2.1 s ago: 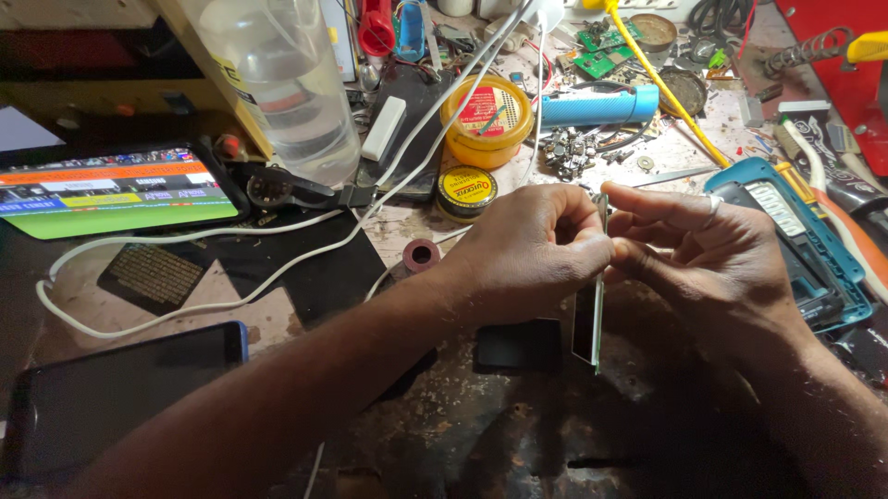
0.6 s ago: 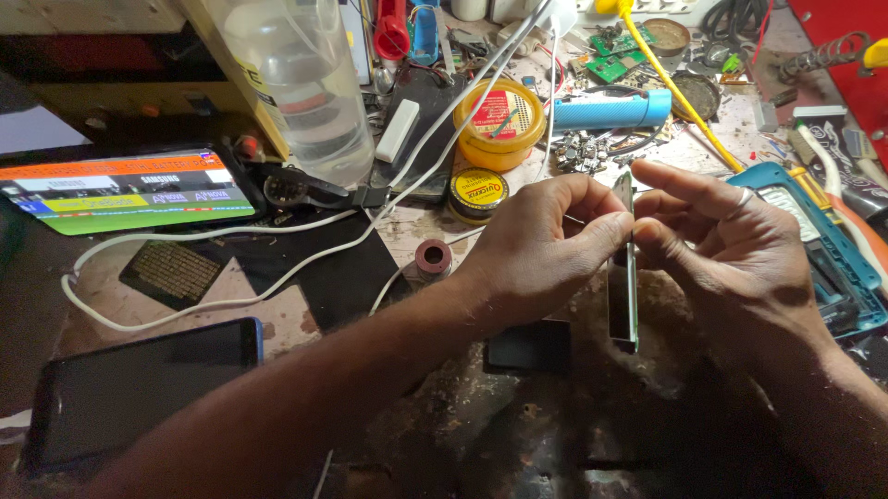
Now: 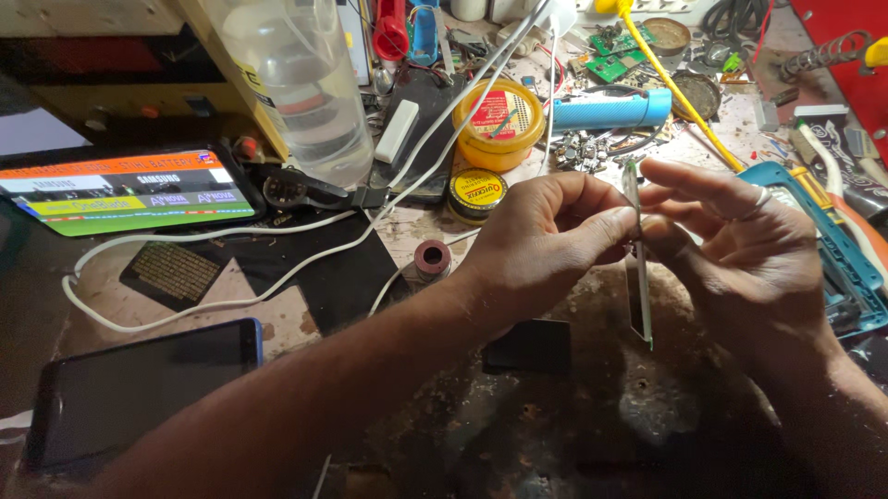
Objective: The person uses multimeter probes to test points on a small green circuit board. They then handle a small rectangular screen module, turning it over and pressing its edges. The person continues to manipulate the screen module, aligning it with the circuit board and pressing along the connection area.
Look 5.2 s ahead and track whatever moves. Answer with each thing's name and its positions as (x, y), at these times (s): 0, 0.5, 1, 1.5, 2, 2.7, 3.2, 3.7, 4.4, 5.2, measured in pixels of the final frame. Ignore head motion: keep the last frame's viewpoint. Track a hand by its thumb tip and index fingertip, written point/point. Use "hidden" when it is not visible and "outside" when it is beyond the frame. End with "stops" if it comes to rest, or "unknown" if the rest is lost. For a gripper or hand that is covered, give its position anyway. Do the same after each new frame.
green phone circuit board with screen module: (637, 252) (634, 246) (627, 248) (635, 243) (627, 241) (622, 237) (623, 243) (623, 245) (625, 240) (618, 258)
left hand: (629, 214)/(636, 222) (627, 216)/(634, 217) (624, 216)/(625, 222) (624, 217)/(624, 212) (630, 209)/(630, 210) (630, 207)/(631, 206) (630, 211)/(636, 208) (623, 211)/(626, 212) (634, 218)/(632, 213) (619, 241)/(612, 251)
right hand: (648, 236)/(650, 172) (646, 229)/(642, 170) (646, 237)/(639, 175) (659, 227)/(639, 177) (651, 242)/(641, 165) (647, 249)/(644, 162) (635, 257)/(648, 172) (627, 273)/(650, 180) (637, 261)/(654, 162) (624, 289)/(640, 185)

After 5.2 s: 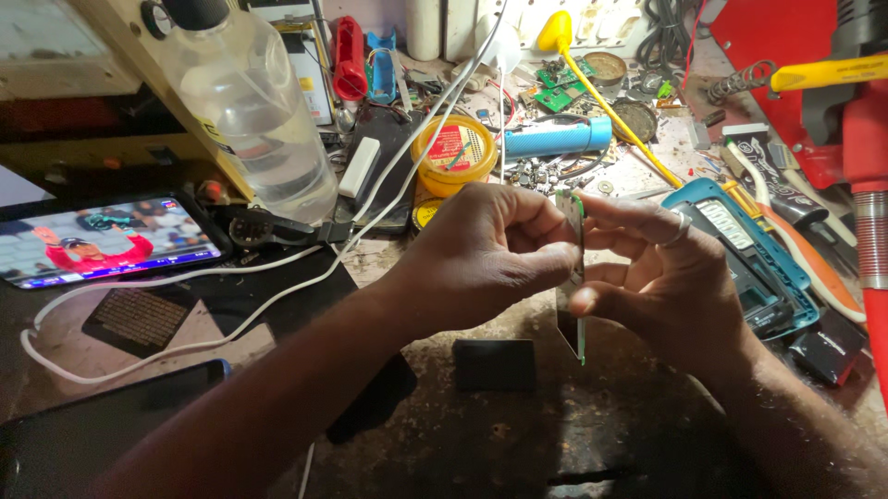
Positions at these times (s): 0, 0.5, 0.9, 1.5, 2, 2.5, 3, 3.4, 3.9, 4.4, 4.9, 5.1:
green phone circuit board with screen module: (573, 276) (569, 279) (578, 269) (578, 261) (578, 265) (576, 261) (580, 259) (576, 260) (578, 261) (577, 262) (565, 250) (564, 257)
left hand: (572, 259)/(567, 270) (565, 264)/(556, 270) (572, 240)/(572, 245) (579, 230)/(583, 242) (580, 229)/(582, 238) (582, 231)/(581, 245) (584, 231)/(587, 238) (580, 234)/(579, 242) (577, 232)/(582, 244) (580, 226)/(582, 239) (567, 220)/(522, 177) (560, 233)/(561, 220)
right hand: (582, 304)/(588, 206) (575, 310)/(582, 211) (592, 296)/(593, 196) (590, 285)/(598, 190) (582, 290)/(597, 198) (572, 287)/(596, 194) (575, 281)/(600, 192) (571, 285)/(595, 198) (577, 287)/(600, 198) (581, 286)/(597, 201) (608, 240)/(584, 185) (601, 234)/(579, 192)

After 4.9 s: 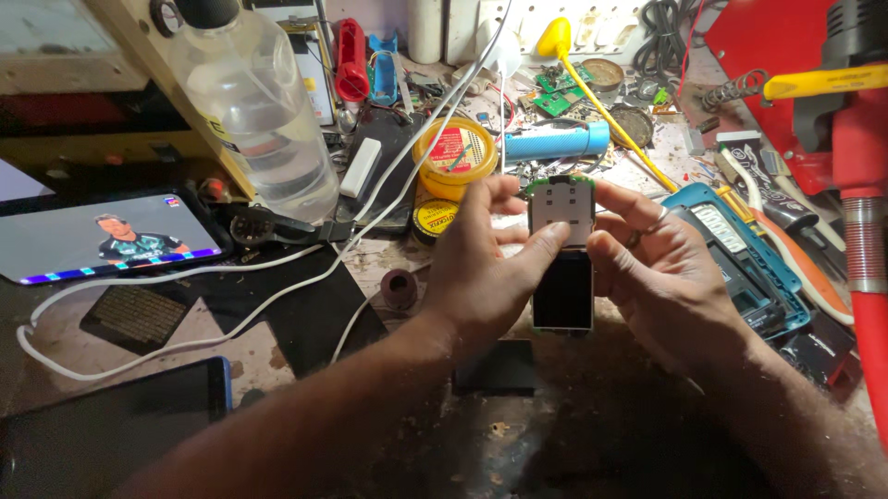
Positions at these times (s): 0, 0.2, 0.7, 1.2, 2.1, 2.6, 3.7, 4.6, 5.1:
green phone circuit board with screen module: (562, 252) (561, 259) (549, 266) (547, 260) (521, 258) (527, 258) (521, 258) (526, 262) (527, 263)
left hand: (564, 222)/(520, 179) (557, 235)/(558, 223) (544, 239)/(555, 228) (539, 232)/(551, 231) (538, 227)/(536, 208) (540, 229)/(537, 213) (519, 221)/(539, 205) (547, 233)/(545, 209) (548, 232)/(546, 208)
right hand: (604, 242)/(581, 189) (598, 236)/(576, 195) (601, 238)/(601, 220) (616, 230)/(611, 206) (618, 271)/(616, 251) (580, 266)/(603, 262) (595, 255)/(609, 233) (624, 250)/(621, 238) (638, 254)/(633, 233)

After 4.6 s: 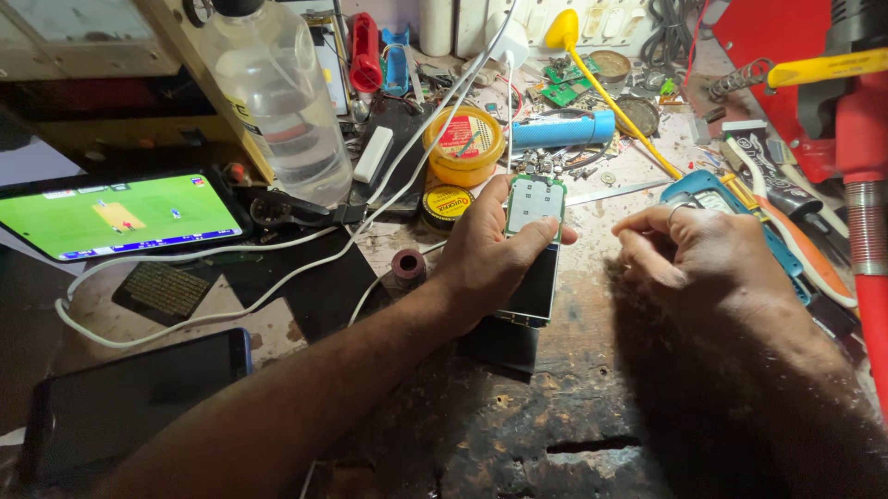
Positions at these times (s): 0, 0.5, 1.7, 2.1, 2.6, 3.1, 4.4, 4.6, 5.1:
green phone circuit board with screen module: (531, 248) (532, 249) (532, 250) (538, 255) (544, 262) (545, 263) (541, 264) stops
tiny metal connector piece: hidden hidden (675, 159) (628, 181) (598, 200) (600, 202) (598, 205) (596, 206) (592, 211)
left hand: (553, 219)/(551, 197) (553, 219)/(552, 196) (570, 225)/(565, 212) (562, 233)/(569, 218) (567, 234)/(584, 202) (571, 236)/(584, 197) (568, 236)/(582, 209) (564, 240)/(574, 229) (569, 245)/(576, 236)
right hand: (628, 239)/(626, 227) (642, 242)/(637, 222) (669, 183)/(668, 183) (636, 203)/(628, 185) (609, 210)/(607, 199) (607, 212)/(609, 202) (610, 211)/(606, 198) (610, 213)/(606, 204) (602, 220)/(601, 213)

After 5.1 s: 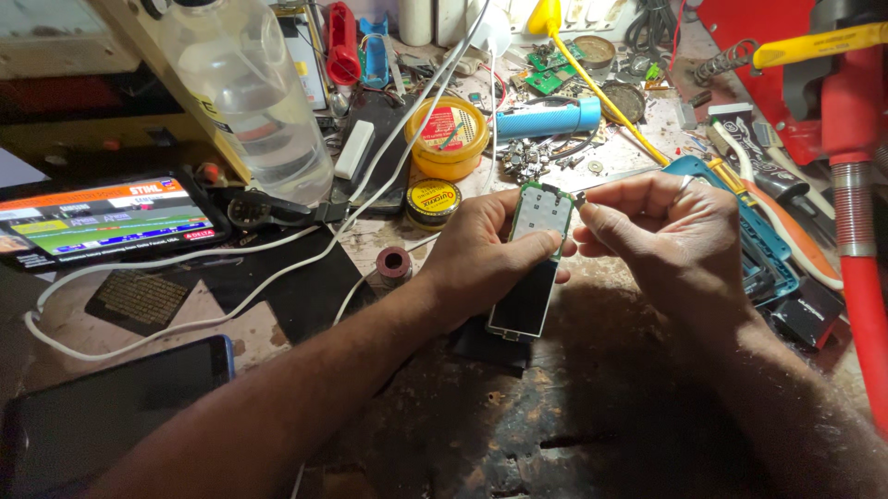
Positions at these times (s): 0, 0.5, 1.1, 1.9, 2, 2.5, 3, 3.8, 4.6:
green phone circuit board with screen module: (530, 259) (534, 262) (528, 261) (527, 264) (527, 265) (527, 264) (524, 266) (514, 273) (511, 277)
left hand: (558, 235)/(564, 226) (561, 238)/(572, 229) (554, 236)/(562, 233) (555, 238)/(565, 226) (556, 241)/(567, 227) (556, 238)/(560, 234) (556, 230)/(566, 226) (553, 194)/(557, 228) (533, 186)/(551, 222)
right hand: (590, 209)/(589, 201) (587, 212)/(584, 208) (584, 215)/(582, 210) (586, 215)/(581, 209) (585, 214)/(580, 209) (587, 218)/(578, 208) (587, 217)/(578, 208) (577, 235)/(568, 220) (578, 238)/(568, 218)

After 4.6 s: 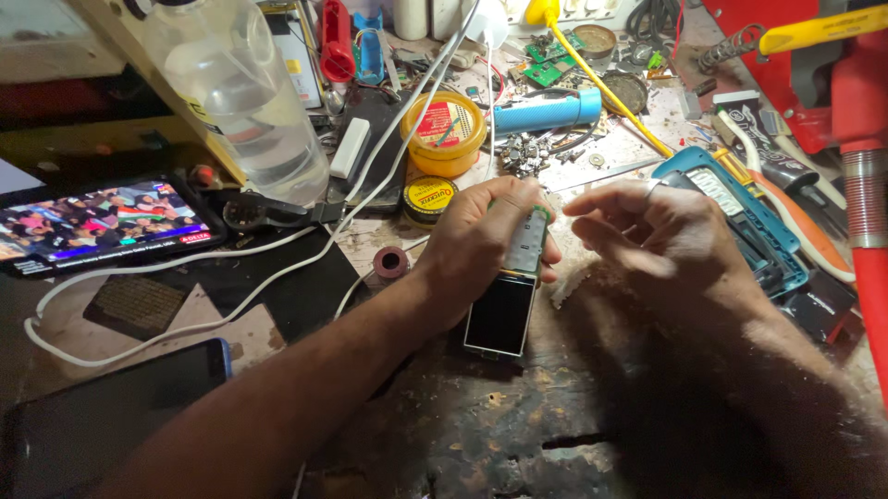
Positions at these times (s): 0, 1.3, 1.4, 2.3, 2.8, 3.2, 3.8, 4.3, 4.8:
green phone circuit board with screen module: (512, 274) (547, 242) (552, 238) (580, 212) (535, 160) (537, 164) (539, 175) stops
left hand: (533, 181)/(552, 217) (504, 162)/(553, 172) (514, 164)/(561, 187) (573, 234)/(570, 183) (553, 210)/(545, 151) (555, 215)/(541, 149) (556, 210)/(553, 164) (551, 204)/(562, 180) (549, 201)/(557, 179)
right hand: (580, 233)/(570, 212) (589, 199)/(582, 180) (586, 200)/(573, 184) (585, 228)/(592, 187) (577, 240)/(612, 201) (570, 242)/(611, 211) (572, 235)/(606, 223) (575, 239)/(570, 230) (579, 252)/(573, 234)

